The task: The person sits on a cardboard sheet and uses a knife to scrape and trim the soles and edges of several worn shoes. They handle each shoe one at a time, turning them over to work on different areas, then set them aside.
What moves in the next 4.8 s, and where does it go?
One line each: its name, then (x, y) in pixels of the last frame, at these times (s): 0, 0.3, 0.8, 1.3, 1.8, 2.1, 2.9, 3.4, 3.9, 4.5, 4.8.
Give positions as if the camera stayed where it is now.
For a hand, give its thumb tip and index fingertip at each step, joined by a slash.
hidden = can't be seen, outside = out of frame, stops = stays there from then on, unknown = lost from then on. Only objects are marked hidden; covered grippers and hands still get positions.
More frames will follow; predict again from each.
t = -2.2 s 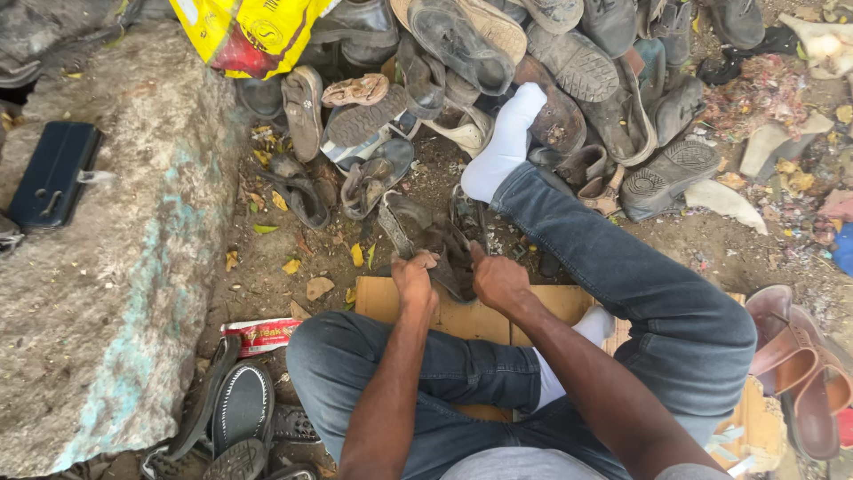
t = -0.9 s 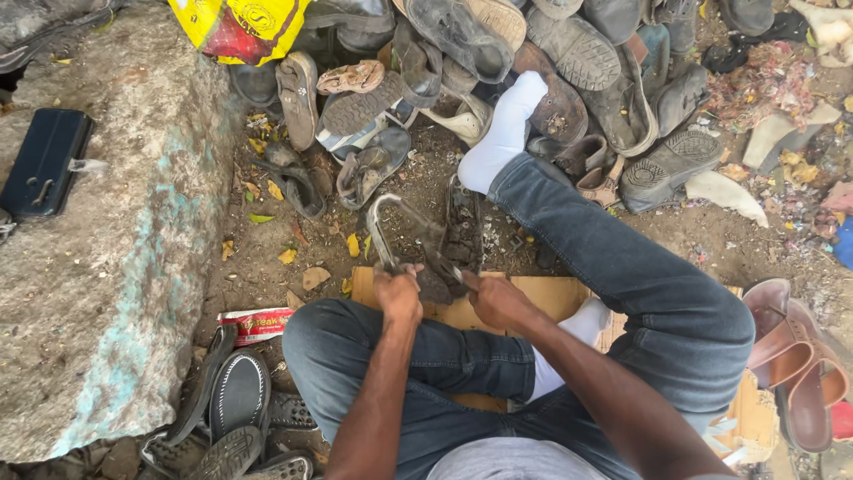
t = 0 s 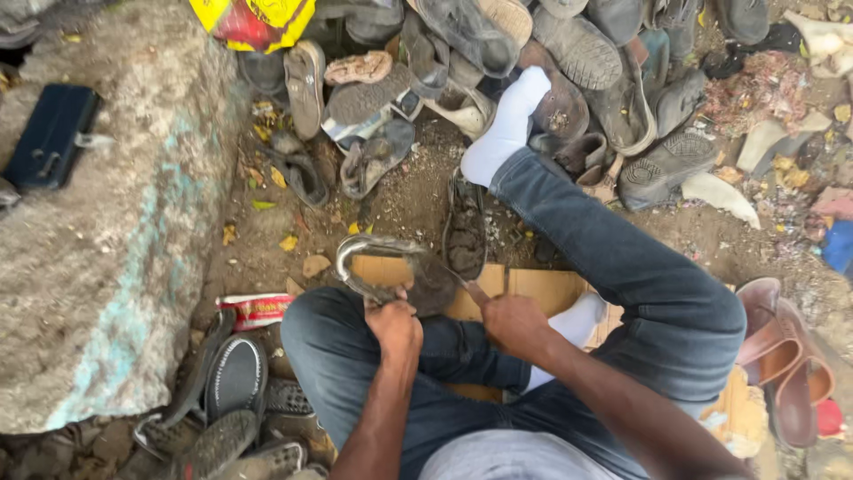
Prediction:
knife: (467, 285) (473, 301) (447, 280) (484, 292) (493, 273) (494, 277) (510, 262) (539, 256) (530, 246) (527, 273) (494, 271)
dark shoe upper with pale rim: (397, 272) (396, 295) (384, 300) (368, 262) (44, 462) (76, 395) hidden hidden hidden hidden hidden
dark worn shoe sole: (465, 229) (465, 229) (465, 229) (465, 229) (465, 229) (465, 229) (460, 233) (433, 204) outside (360, 223) outside
left hand: (396, 289)/(382, 280) (392, 315)/(379, 306) (406, 321)/(384, 305) (379, 289)/(363, 270) outside/(49, 475) (326, 325)/(302, 284) (434, 255)/(429, 256) (398, 246)/(400, 254) outside/(850, 151) (344, 289)/(327, 259) (250, 403)/(241, 384)
right hand: (498, 324)/(475, 277) (500, 334)/(488, 300) (460, 302)/(447, 270) (505, 324)/(498, 292) (502, 304)/(503, 271) (505, 307)/(503, 275) (514, 294)/(519, 262) (539, 289)/(549, 259) (528, 292)/(528, 269) (534, 305)/(536, 274) (507, 304)/(507, 273)

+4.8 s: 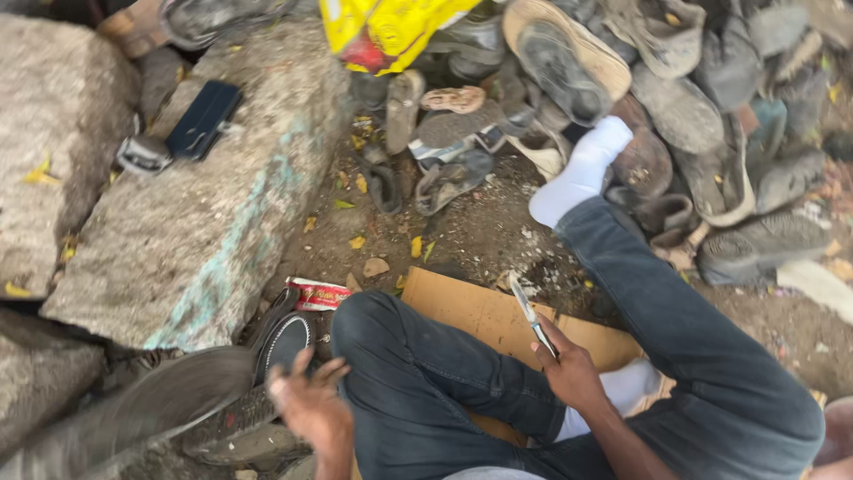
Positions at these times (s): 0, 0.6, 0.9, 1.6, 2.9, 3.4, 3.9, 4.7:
knife: (529, 313) (513, 314) (502, 309) (508, 250) (508, 275) (499, 274) (493, 270) (463, 300)
dark worn shoe sole: (140, 407) (184, 387) (184, 387) hidden hidden hidden hidden hidden
small worn gray shoe: (453, 181) (429, 191) (480, 236) (479, 237) (490, 239) stops
left hand: (284, 379)/(280, 361) (437, 206)/(435, 199) (478, 251)/(478, 248) (486, 254)/(493, 244) (492, 250)/(492, 239) (492, 250)/(491, 242) (494, 251)/(492, 240) (485, 244)/(487, 226)
right hand: (537, 348)/(542, 319) (514, 344)/(525, 318) (509, 342)/(517, 315) (514, 282)/(520, 260) (511, 290)/(519, 274) (503, 289)/(496, 284) (494, 290)/(490, 282) (462, 321)/(463, 308)

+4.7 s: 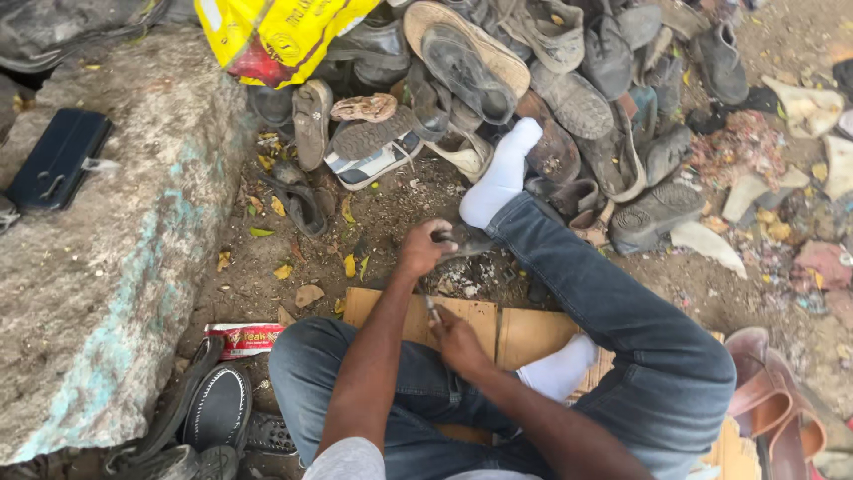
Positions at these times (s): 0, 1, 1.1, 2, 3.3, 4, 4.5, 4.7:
knife: (432, 307) (490, 273) (490, 275) (493, 283) (490, 292) (487, 303) (480, 270) (472, 255)
small worn gray shoe: (456, 241) (467, 244) (470, 240) (479, 247) (486, 251) (489, 253) (434, 250) (430, 244)
left hand: (447, 247)/(445, 228) (484, 252)/(467, 250) (483, 249)/(468, 243) (490, 252)/(486, 252) (482, 236)/(483, 238) (471, 276)/(481, 263) (457, 251)/(457, 251) (451, 233)/(448, 233)
right hand: (434, 329)/(433, 314) (497, 295)/(490, 287) (495, 295)/(491, 282) (495, 295)/(497, 290) (483, 306)/(486, 301) (482, 324)/(488, 307) (486, 294)/(485, 276) (472, 277)/(477, 257)

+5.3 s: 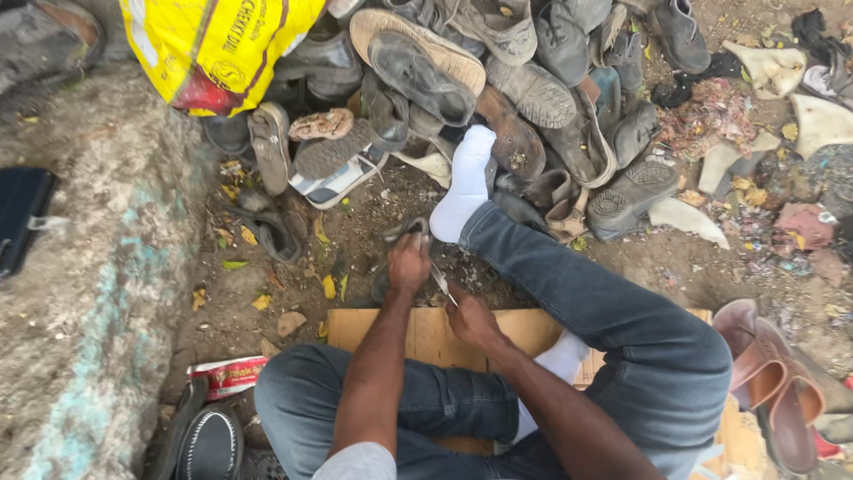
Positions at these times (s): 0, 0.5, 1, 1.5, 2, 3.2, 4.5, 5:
knife: (443, 284) (442, 265) (438, 271) (428, 278) (425, 283) (429, 310) (439, 285) (439, 298)
left hand: (426, 236)/(419, 231) (427, 244)/(422, 244) (424, 246)/(419, 242) (408, 239)/(406, 235) (402, 239)/(400, 236) (415, 286)/(401, 270) (428, 263)/(419, 262) (430, 262)/(422, 261)
right hand: (451, 302)/(453, 279) (446, 280)/(447, 259) (441, 289)/(436, 267) (438, 296)/(436, 272) (436, 305)/(437, 273) (436, 328)/(432, 303) (441, 302)/(439, 294) (437, 313)/(439, 297)

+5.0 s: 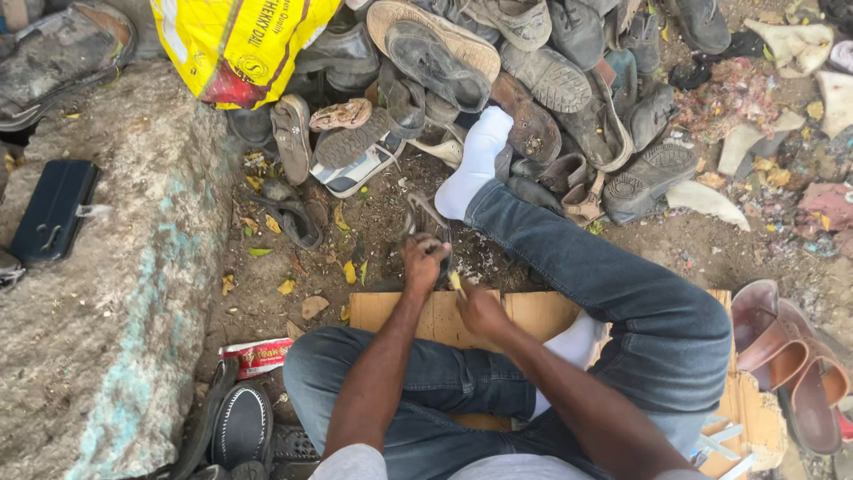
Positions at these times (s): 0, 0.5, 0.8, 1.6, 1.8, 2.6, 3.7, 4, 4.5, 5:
knife: (456, 281) (456, 308) (451, 304) (467, 280) (437, 255) (438, 270) (478, 254) (468, 263) stops
small worn gray shoe: (425, 229) (430, 245) (431, 243) (392, 249) (387, 252) (384, 274) (430, 246) (423, 240) (390, 235) hidden
tan shoe sole: hidden hidden hidden (441, 244) (441, 244) (441, 244) (441, 244) (441, 244) (441, 244) (456, 234)
left hand: (448, 248)/(440, 247) (445, 244)/(445, 247) (439, 244)/(441, 246) (425, 258)/(413, 254) (422, 262)/(412, 259) (418, 277)/(405, 279) (462, 277)/(441, 260) (438, 266)/(425, 266) (459, 243)/(448, 243) (493, 250)/(465, 248)
right hand: (455, 295)/(456, 280) (454, 324)/(457, 304) (444, 309)/(452, 295) (471, 310)/(475, 286) (445, 264)/(448, 260) (453, 287)/(446, 270) (482, 281)/(486, 254) (479, 292)/(482, 270) (484, 296)/(483, 291) (483, 289)/(483, 276)

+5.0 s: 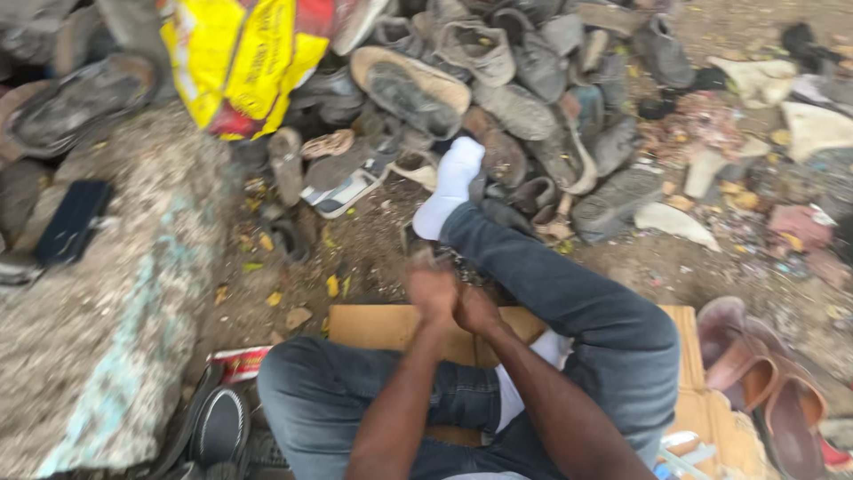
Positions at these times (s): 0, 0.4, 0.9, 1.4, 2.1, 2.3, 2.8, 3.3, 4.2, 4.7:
knife: (433, 280) (434, 275) (407, 274) (417, 271) (430, 270) (426, 275) (393, 246) (400, 255) (396, 262) (393, 266)
tan shoe sole: (424, 251) (417, 263) (75, 468) (180, 455) stops
small black shoe: (288, 236) (288, 236) (288, 236) (263, 229) (398, 236) stops
left hand: (450, 262)/(427, 261) (399, 278)/(395, 284) (262, 345)/(259, 333) (270, 240)/(253, 240) (395, 264)/(383, 251) (392, 263)/(389, 248) (388, 254)/(380, 249) stops
right hand: (445, 300)/(447, 289) (438, 298)/(443, 280) (419, 297)/(419, 278) (424, 295)/(427, 275) (437, 293)/(440, 272) (433, 293)/(434, 275) (401, 260)/(399, 245) (410, 276)/(408, 255) (397, 268)/(399, 263) (391, 273)/(391, 277)

